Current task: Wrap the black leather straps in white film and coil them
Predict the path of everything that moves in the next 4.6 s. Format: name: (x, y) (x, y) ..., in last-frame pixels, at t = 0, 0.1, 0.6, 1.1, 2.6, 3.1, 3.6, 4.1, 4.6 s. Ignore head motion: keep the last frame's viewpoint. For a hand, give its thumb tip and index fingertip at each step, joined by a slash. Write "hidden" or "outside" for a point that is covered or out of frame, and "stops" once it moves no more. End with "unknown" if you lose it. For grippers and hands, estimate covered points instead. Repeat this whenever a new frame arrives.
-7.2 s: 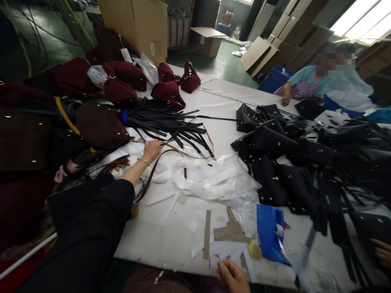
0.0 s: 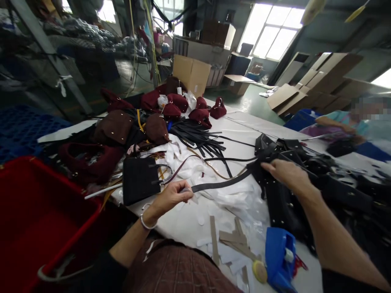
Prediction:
black leather strap: (229, 182) (223, 177) (226, 194) (208, 189) (214, 194) (212, 202) (196, 200) (182, 197) (171, 185)
translucent white film sleeve: (185, 194) (185, 195) (170, 193) (152, 206) (159, 228) (172, 214) (161, 211) (160, 210) (155, 200)
left hand: (193, 195)/(189, 197) (195, 193)/(190, 196) (173, 195)/(169, 200) (152, 203)/(145, 210) (160, 212)/(160, 224) (171, 210)/(171, 215) (160, 203)/(159, 210) (156, 202)/(156, 207) (150, 194)/(156, 194)
right hand: (263, 157)/(268, 165) (244, 171)/(247, 175) (185, 200)/(193, 206) (185, 202)/(193, 212) (176, 219)/(187, 226) (176, 205)/(174, 204) (199, 185)/(199, 186) (186, 180)/(189, 182) (161, 166)/(167, 166)

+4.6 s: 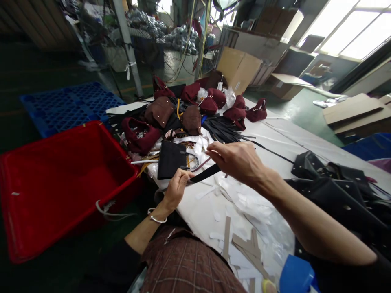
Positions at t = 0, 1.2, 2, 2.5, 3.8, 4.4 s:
black leather strap: (209, 172) (184, 84) (118, 127) (156, 131) (236, 189) (248, 188)
translucent white film sleeve: (191, 180) (144, 186) (94, 171) (129, 167) (236, 187) (247, 189)
left hand: (188, 174)/(191, 176) (143, 173)/(147, 175) (107, 98)/(124, 115) unknown
right hand: (208, 153)/(210, 154) outside (96, 98)/(117, 99) (144, 101)/(167, 125) (240, 187)/(231, 184) (263, 189)/(252, 188)

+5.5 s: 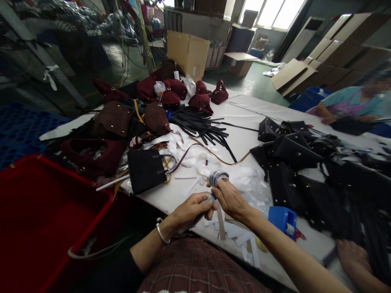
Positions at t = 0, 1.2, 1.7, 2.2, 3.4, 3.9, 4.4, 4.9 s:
black leather strap: (218, 179) (189, 224) (204, 195) (195, 229) (193, 205) (193, 204) (195, 199) (184, 197)
translucent white film sleeve: (218, 179) (186, 219) (189, 219) (194, 228) (193, 205) (193, 204) (195, 199) (184, 197)
brown and white paper strip: (221, 222) (221, 222) hidden hidden (221, 214) (220, 214) (202, 220) (197, 210)
left hand: (214, 204)/(214, 209) (170, 183)/(189, 185) (191, 213)/(197, 224) (192, 216)/(200, 214) (191, 217)/(192, 215) (189, 211)/(195, 210) (193, 204)/(190, 196) (181, 202)/(179, 190)
right hand: (214, 188)/(212, 188) (193, 208)/(184, 226) (198, 196)/(197, 196) (196, 215)/(189, 232) (221, 219)/(223, 219) (221, 221)/(221, 224) (206, 226)/(205, 229) (201, 215)/(201, 216)

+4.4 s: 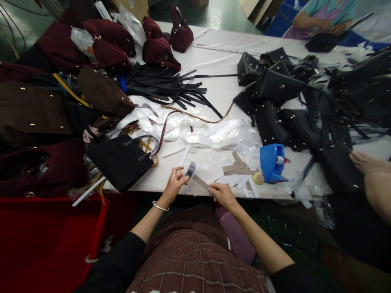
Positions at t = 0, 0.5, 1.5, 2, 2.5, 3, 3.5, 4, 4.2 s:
black leather strap: (190, 170) (176, 174) (186, 182) (188, 172) (188, 179) (187, 176) (191, 170) (204, 165) (216, 160)
translucent white film sleeve: (190, 170) (176, 174) (186, 182) (188, 172) (188, 179) (187, 176) (191, 170) (204, 165) (216, 160)
brown and white paper strip: (203, 184) (195, 179) (187, 187) (182, 177) (184, 182) (184, 181) (187, 174) (199, 171) (210, 165)
left hand: (189, 176)/(184, 169) (174, 181)/(169, 169) (180, 191)/(181, 186) (187, 185)/(185, 184) (181, 184)/(181, 184) (177, 182)/(181, 179) (181, 189)/(186, 170) (201, 174)/(200, 168) (216, 168)/(211, 162)
right hand: (208, 188)/(207, 191) (200, 183)/(200, 184) (192, 184)/(185, 187) (186, 182)/(185, 183) (184, 186)/(185, 185) (183, 183)/(183, 185) (188, 178)/(187, 181) (204, 169)/(204, 176) (217, 163)/(214, 168)

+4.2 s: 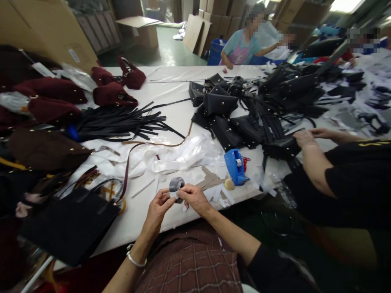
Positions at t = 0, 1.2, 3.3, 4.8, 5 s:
black leather strap: (177, 188) (213, 168) hidden hidden hidden
translucent white film sleeve: (177, 188) (213, 168) hidden hidden hidden
brown and white paper strip: (174, 195) (209, 166) hidden hidden hidden
black leather strap: (177, 133) (177, 133) (177, 133) (162, 124) (165, 126)
left hand: (177, 197)/(174, 192) (210, 167)/(209, 167) (180, 169)/(179, 173) (161, 175)/(164, 176) (182, 177)/(182, 173)
right hand: (176, 192)/(177, 197) (253, 186)/(256, 190) (287, 111)/(284, 113) (162, 123)/(160, 120) (174, 124)/(171, 126)

